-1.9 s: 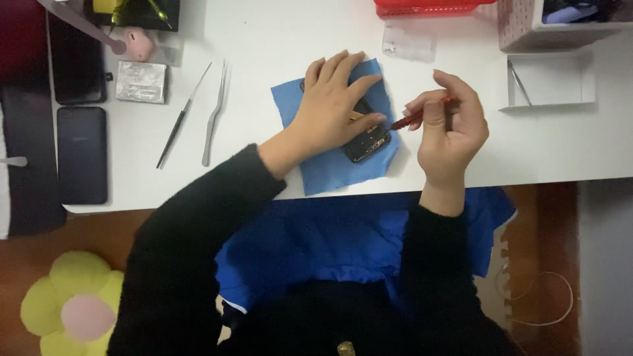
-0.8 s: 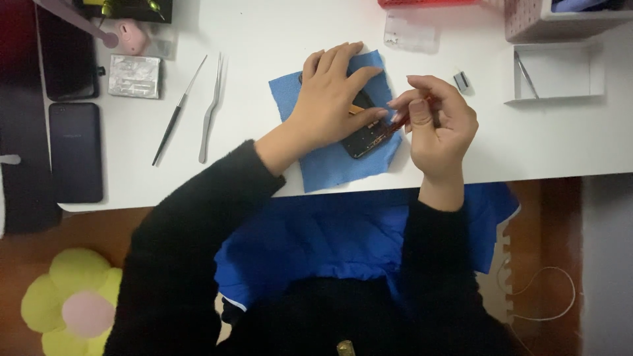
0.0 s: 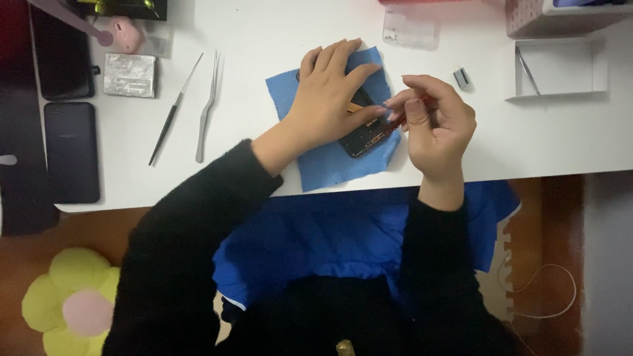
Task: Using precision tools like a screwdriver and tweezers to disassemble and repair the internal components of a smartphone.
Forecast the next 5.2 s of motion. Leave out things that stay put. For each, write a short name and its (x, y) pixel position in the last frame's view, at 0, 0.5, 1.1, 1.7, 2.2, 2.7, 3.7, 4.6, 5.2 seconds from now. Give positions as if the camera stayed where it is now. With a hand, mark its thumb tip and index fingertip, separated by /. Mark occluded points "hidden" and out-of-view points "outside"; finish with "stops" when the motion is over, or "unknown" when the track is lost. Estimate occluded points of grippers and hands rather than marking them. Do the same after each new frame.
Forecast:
red precision screwdriver: (408, 115) (397, 131) (393, 121) (398, 116) (394, 118) (392, 118) (389, 118) (396, 112) (396, 116)
right hand: (411, 97)/(405, 81) (377, 129)/(384, 113) (382, 118)/(389, 100) (390, 117)/(395, 89) (389, 122)/(386, 92) (374, 131)/(368, 109) (369, 122)/(374, 91) (372, 119)/(383, 83) (374, 121)/(381, 87)

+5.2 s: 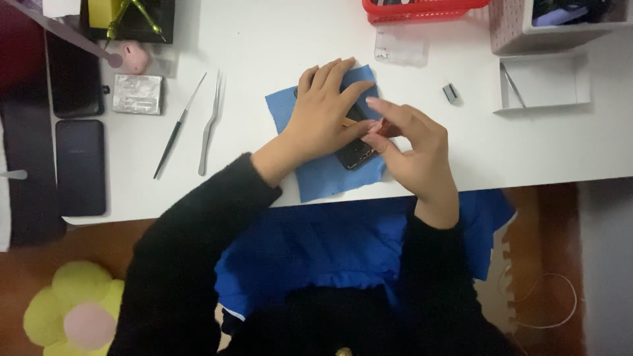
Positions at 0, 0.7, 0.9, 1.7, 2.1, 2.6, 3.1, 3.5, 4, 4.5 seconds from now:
red precision screwdriver: (386, 130) (380, 131) (390, 130) (378, 130) (397, 119) (410, 115) (407, 112) stops
left hand: (375, 123)/(369, 84) (376, 123)/(368, 84) (376, 125)/(368, 85) (376, 125)/(367, 84) (376, 124)/(366, 84) (377, 143)/(366, 125) (372, 151)/(373, 139) (367, 151)/(366, 138) (362, 151)/(360, 142) (359, 149)/(359, 142)
right hand: (366, 134)/(370, 103) (368, 139)/(368, 107) (369, 130)/(376, 106) (365, 140)/(370, 105) (383, 122)/(397, 87) (407, 106)/(421, 72) (408, 103)/(420, 70) (406, 102)/(418, 69) stops

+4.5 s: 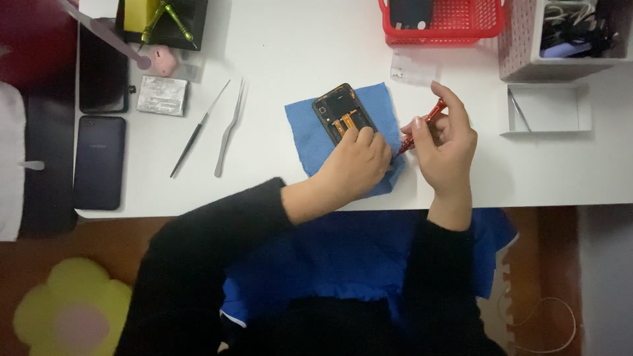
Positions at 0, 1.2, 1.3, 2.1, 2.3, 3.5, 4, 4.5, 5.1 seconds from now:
red precision screwdriver: (420, 129) (421, 125) (422, 126) (420, 127) (420, 128) (418, 129) (418, 128) (435, 127) (445, 126)
left hand: (372, 161)/(372, 155) (385, 161)/(381, 154) (379, 168)/(379, 162) (380, 154)/(374, 162) (385, 156)/(375, 162) (370, 165)/(377, 156) (394, 163)/(375, 151) (387, 74)/(367, 91) (404, 63)/(390, 65)
right hand: (421, 117)/(433, 87) (420, 116)/(433, 85) (421, 116)/(436, 85) (416, 118)/(432, 85) (416, 117)/(433, 85) (416, 117)/(430, 86) (413, 117)/(429, 88) (435, 113)/(454, 84) (447, 112)/(474, 82)

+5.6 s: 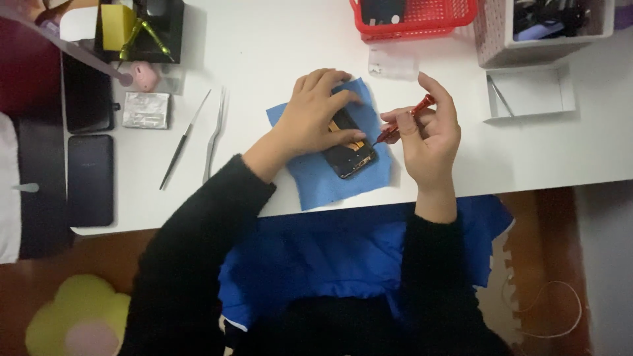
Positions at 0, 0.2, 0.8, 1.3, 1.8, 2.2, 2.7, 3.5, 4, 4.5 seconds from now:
red precision screwdriver: (405, 120) (400, 121) (402, 122) (400, 122) (394, 124) (388, 124) (382, 126) (372, 113) (353, 118) (358, 120)
opened black smartphone with orange flex cables: (339, 133) (336, 129) (337, 128) (336, 121) (334, 118) (334, 118) (334, 118) (325, 113) stops
left hand: (362, 137)/(358, 102) (362, 132)/(357, 101) (364, 133)/(357, 98) (358, 119)/(357, 98) (357, 113)/(355, 94) (358, 114)/(356, 96) (360, 116)/(358, 96) (346, 126)/(368, 114) (363, 135)/(365, 120) (364, 130)/(368, 116)
right hand: (400, 111)/(418, 79) (396, 111)/(410, 86) (397, 112)/(409, 86) (400, 112)/(411, 85) (392, 118)/(400, 92) (386, 118)/(394, 96) (367, 126)/(383, 93) (368, 117)/(366, 75) (353, 120)/(340, 94) (353, 120)/(353, 104)

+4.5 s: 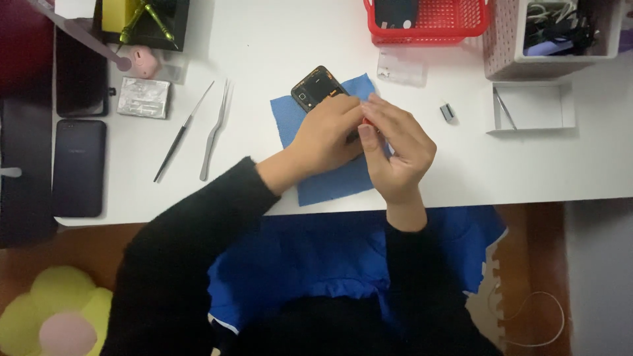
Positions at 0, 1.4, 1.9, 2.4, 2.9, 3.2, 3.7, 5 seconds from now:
red precision screwdriver: (365, 123) (380, 123) (382, 125) (379, 126) stops
left hand: (368, 133)/(374, 119) (379, 137)/(387, 127) (378, 132)/(386, 121) (378, 140)/(382, 127) (380, 143)/(377, 120) (375, 139)/(384, 126) (371, 141)/(380, 128) (380, 146)/(382, 127)
right hand: (363, 123)/(364, 107) (383, 123)/(384, 105) (392, 120)/(387, 104) (385, 125)/(383, 106) (384, 124)/(379, 105) (386, 125)/(380, 104) (381, 125)/(379, 106) (379, 127)/(388, 122)

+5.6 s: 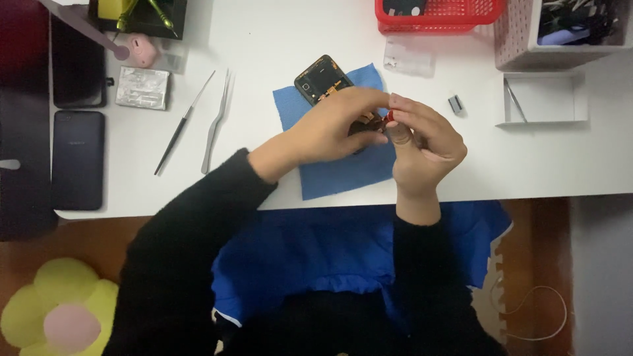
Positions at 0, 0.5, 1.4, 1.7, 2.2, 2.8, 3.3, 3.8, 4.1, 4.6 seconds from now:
red precision screwdriver: (384, 120) (383, 121) (382, 119) (380, 117) (424, 109) (434, 109) (433, 109) (433, 110) (432, 110) (428, 112)
left hand: (391, 140)/(404, 108) (381, 140)/(395, 115) (383, 133)/(391, 125) (380, 133)/(380, 118) (367, 127)/(370, 119) (362, 120)/(362, 119) (370, 126)/(367, 121) (360, 121)/(361, 119) (362, 123)/(362, 121) (372, 130)/(361, 119)
right hand: (387, 118)/(394, 113) (389, 118)/(394, 112) (390, 116)/(394, 111) (380, 119)/(392, 104) (439, 98)/(464, 99) (453, 95)/(477, 94) (451, 93)/(475, 92) (448, 95)/(469, 92) (449, 93)/(470, 92) (445, 97)/(464, 94)

